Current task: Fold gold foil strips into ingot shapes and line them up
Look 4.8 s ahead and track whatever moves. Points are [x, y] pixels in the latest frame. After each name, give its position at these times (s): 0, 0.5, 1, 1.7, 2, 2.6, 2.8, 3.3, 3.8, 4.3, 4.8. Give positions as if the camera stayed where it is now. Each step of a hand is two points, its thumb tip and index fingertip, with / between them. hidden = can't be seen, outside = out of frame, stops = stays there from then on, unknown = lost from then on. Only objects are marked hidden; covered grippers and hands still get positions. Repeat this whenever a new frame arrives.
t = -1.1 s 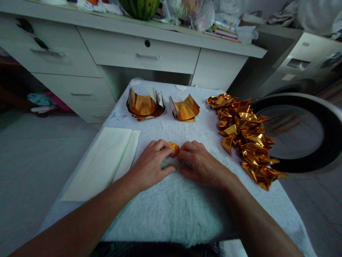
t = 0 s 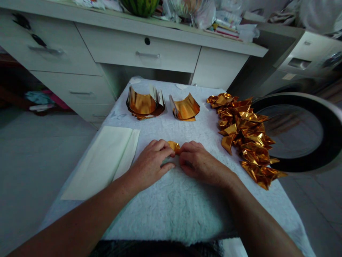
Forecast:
right hand: [183, 165]/[182, 168] [185, 162]/[183, 162] [183, 161]/[179, 158] [182, 158]/[178, 157] [188, 160]/[177, 158] [182, 159]/[178, 157] [181, 158]/[178, 157] [182, 158]/[177, 157] [182, 157]/[177, 157] [183, 158]/[177, 157] [179, 160]/[178, 158]

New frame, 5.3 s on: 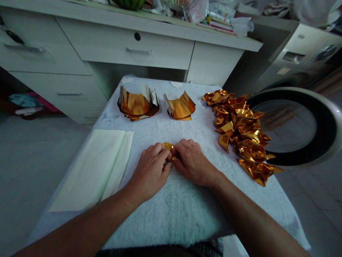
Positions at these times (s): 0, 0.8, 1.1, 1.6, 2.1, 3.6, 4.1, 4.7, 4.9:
left hand: [168, 162]/[170, 163] [168, 163]/[172, 161] [169, 162]/[172, 159] [168, 163]/[173, 160] [169, 164]/[174, 163] [152, 160]/[166, 154] [163, 157]/[166, 156] [162, 156]/[163, 160] [162, 156]/[162, 160]
right hand: [175, 159]/[174, 158] [186, 161]/[175, 158] [175, 163]/[174, 164] [197, 136]/[196, 137] [180, 160]/[175, 161] [181, 155]/[176, 158] [183, 159]/[176, 157] [180, 155]/[177, 157] [181, 155]/[180, 157]

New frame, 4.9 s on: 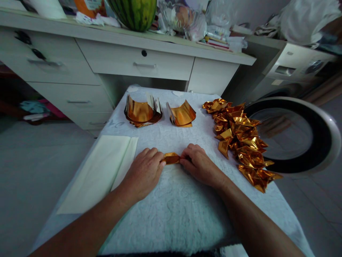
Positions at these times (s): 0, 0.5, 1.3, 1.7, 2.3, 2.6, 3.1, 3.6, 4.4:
left hand: [164, 161]/[163, 166] [163, 160]/[161, 165] [161, 161]/[161, 162] [161, 159]/[160, 163] [161, 159]/[168, 157] [158, 157]/[168, 158] [166, 161]/[167, 160] [161, 160]/[167, 159] [161, 160]/[171, 152]
right hand: [182, 160]/[181, 163] [180, 157]/[182, 162] [180, 157]/[183, 161] [179, 156]/[183, 160] [179, 158]/[173, 162] [170, 161]/[173, 161] [170, 160]/[173, 159] [168, 161]/[173, 159] [180, 157]/[184, 154]

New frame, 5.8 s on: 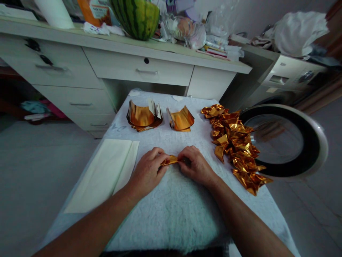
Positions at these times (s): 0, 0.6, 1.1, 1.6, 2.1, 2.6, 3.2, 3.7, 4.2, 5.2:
left hand: [167, 165]/[170, 162] [165, 159]/[168, 160] [169, 164]/[170, 161] [169, 163]/[168, 166] [168, 162]/[167, 166] [163, 155]/[164, 157] [162, 156]/[165, 155] [163, 156]/[165, 156] [166, 162]/[169, 159] [162, 158]/[168, 155]
right hand: [181, 162]/[178, 162] [179, 165]/[175, 160] [179, 161]/[178, 165] [172, 163]/[170, 165] [172, 161]/[174, 168] [180, 155]/[182, 167] [179, 156]/[178, 157] [176, 159]/[177, 155] unknown

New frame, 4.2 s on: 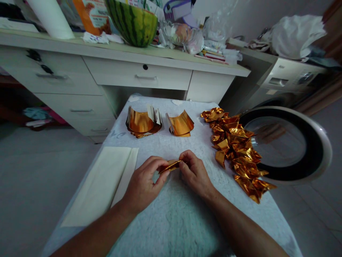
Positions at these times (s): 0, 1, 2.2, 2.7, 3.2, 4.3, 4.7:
left hand: [166, 169]/[169, 166] [161, 165]/[168, 161] [161, 165]/[166, 160] [162, 166]/[167, 159] stops

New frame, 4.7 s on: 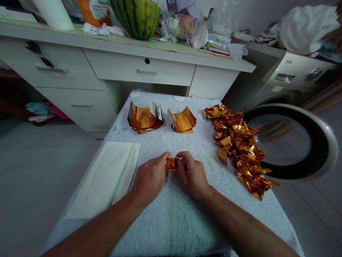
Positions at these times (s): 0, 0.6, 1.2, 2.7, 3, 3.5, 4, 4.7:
gold foil piece: [172, 163] [171, 163] [171, 163] [171, 160] [172, 160] [183, 145] [242, 138] [245, 135]
right hand: [178, 162]/[175, 159] [179, 162]/[175, 159] [179, 162]/[177, 157] [183, 167]/[177, 164] [186, 166]/[178, 164] [195, 154]/[190, 153] [254, 146]/[251, 143] [256, 140]/[256, 137]

